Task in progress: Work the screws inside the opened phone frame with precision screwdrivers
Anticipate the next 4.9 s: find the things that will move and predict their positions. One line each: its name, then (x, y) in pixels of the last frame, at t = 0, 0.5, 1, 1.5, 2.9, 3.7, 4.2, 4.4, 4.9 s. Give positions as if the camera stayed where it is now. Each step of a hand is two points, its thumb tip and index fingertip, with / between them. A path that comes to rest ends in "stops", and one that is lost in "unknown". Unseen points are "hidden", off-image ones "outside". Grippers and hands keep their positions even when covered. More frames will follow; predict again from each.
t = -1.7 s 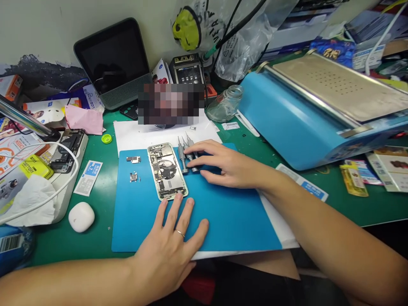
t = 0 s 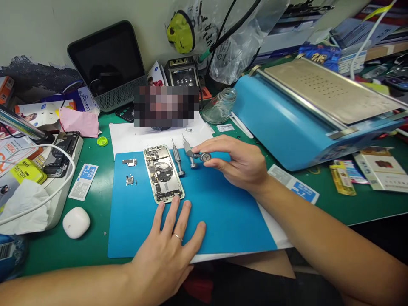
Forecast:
silver precision screwdriver: (199, 156) (199, 153) (208, 138) (204, 147) (192, 149) (186, 150) stops
right hand: (201, 163)/(197, 154) (209, 161)/(200, 149) (215, 143)/(205, 137) (202, 151)/(194, 148) (195, 170)/(200, 166) (190, 169)/(183, 168) (188, 171)/(182, 170) (188, 171)/(182, 170) (186, 176)/(183, 173)

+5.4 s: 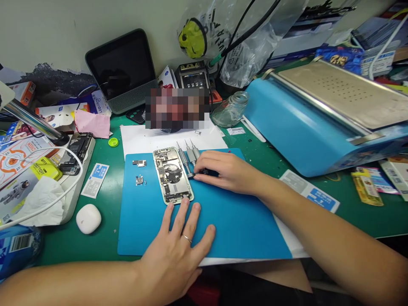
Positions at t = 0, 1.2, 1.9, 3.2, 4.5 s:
dark gray precision screwdriver: (184, 159) (185, 159) (189, 161) (217, 162) (209, 170)
right hand: (195, 176)/(196, 176) (197, 172)/(195, 172) (199, 174)/(198, 173) (240, 155)/(232, 155) (209, 172)/(201, 164)

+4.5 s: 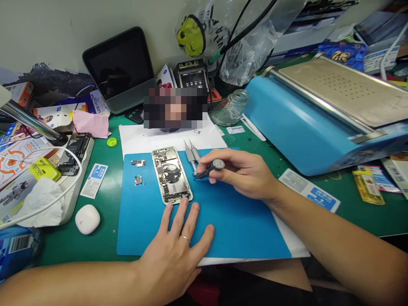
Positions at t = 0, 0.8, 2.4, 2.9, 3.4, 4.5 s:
dark gray precision screwdriver: (207, 170) (207, 173) (191, 232) (194, 223) (202, 184) (215, 180)

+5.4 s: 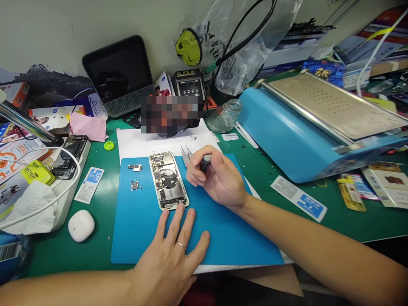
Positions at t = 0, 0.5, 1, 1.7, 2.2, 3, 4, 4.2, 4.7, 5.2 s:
dark gray precision screwdriver: (205, 163) (195, 168) (186, 177) (191, 180) (194, 180) (185, 184) (177, 193) (176, 194) (174, 199) (172, 197)
left hand: (202, 275)/(208, 233) (202, 274)/(208, 233) (202, 275)/(208, 233) (200, 275)/(208, 233) (201, 275)/(208, 233) (199, 268)/(207, 233) (197, 263)/(207, 233) (198, 263)/(207, 232) (200, 266)/(207, 233) (200, 266)/(208, 234)
right hand: (213, 153)/(196, 166) (195, 168)/(184, 164) (184, 183)/(170, 169) (185, 188)/(187, 169) (187, 189)/(194, 170) (182, 192)/(180, 173) (176, 200)/(167, 186) (176, 201)/(165, 186) (171, 203)/(160, 192) (172, 203)/(160, 189)

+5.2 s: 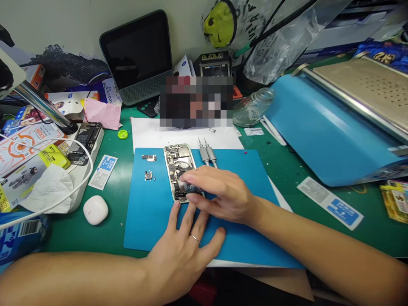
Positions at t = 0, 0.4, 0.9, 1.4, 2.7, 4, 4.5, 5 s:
dark gray precision screwdriver: (193, 188) (194, 187) (193, 186) (193, 187) (197, 184) (202, 175) (204, 173) (209, 178)
left hand: (211, 259)/(222, 228) (209, 257)/(222, 227) (210, 255)/(222, 228) (208, 255)/(222, 228) (212, 259)/(223, 227) (210, 262)/(223, 228) (206, 230)/(194, 221) (183, 197)/(181, 191)
right hand: (190, 194)/(182, 178) (192, 192)/(183, 179) (193, 189)/(185, 173) (190, 193)/(188, 173) (191, 190)/(190, 166) (195, 184)/(198, 154) (198, 182)/(203, 150) (200, 188)/(211, 157)

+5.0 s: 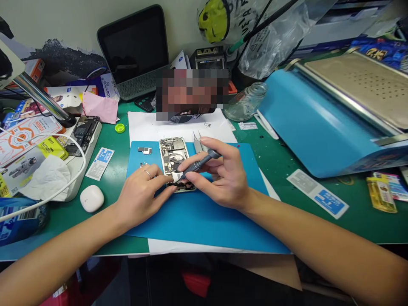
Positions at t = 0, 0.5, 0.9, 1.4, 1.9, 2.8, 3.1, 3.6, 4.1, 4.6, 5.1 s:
dark gray precision screwdriver: (196, 165) (195, 166) (197, 167) (203, 161) (198, 165) (182, 165) (182, 165) (179, 173) (173, 172) stops
left hand: (175, 186)/(174, 181) (174, 185)/(173, 186) (174, 185)/(172, 186) (174, 183)/(174, 184) (168, 177)/(170, 177) (168, 187)/(158, 194) (170, 189)/(156, 199) (178, 197)/(155, 199) (176, 193)/(155, 199) (174, 192)/(155, 198) (173, 189)/(158, 196)
right hand: (189, 175)/(198, 145) (187, 177)/(194, 148) (189, 175)/(198, 147) (192, 170)/(210, 139) (189, 174)/(199, 146) (173, 178)/(182, 154) (174, 175)/(185, 155) (172, 180)/(175, 162) (169, 180)/(168, 164) (168, 182)/(165, 165) (167, 181)/(164, 165)

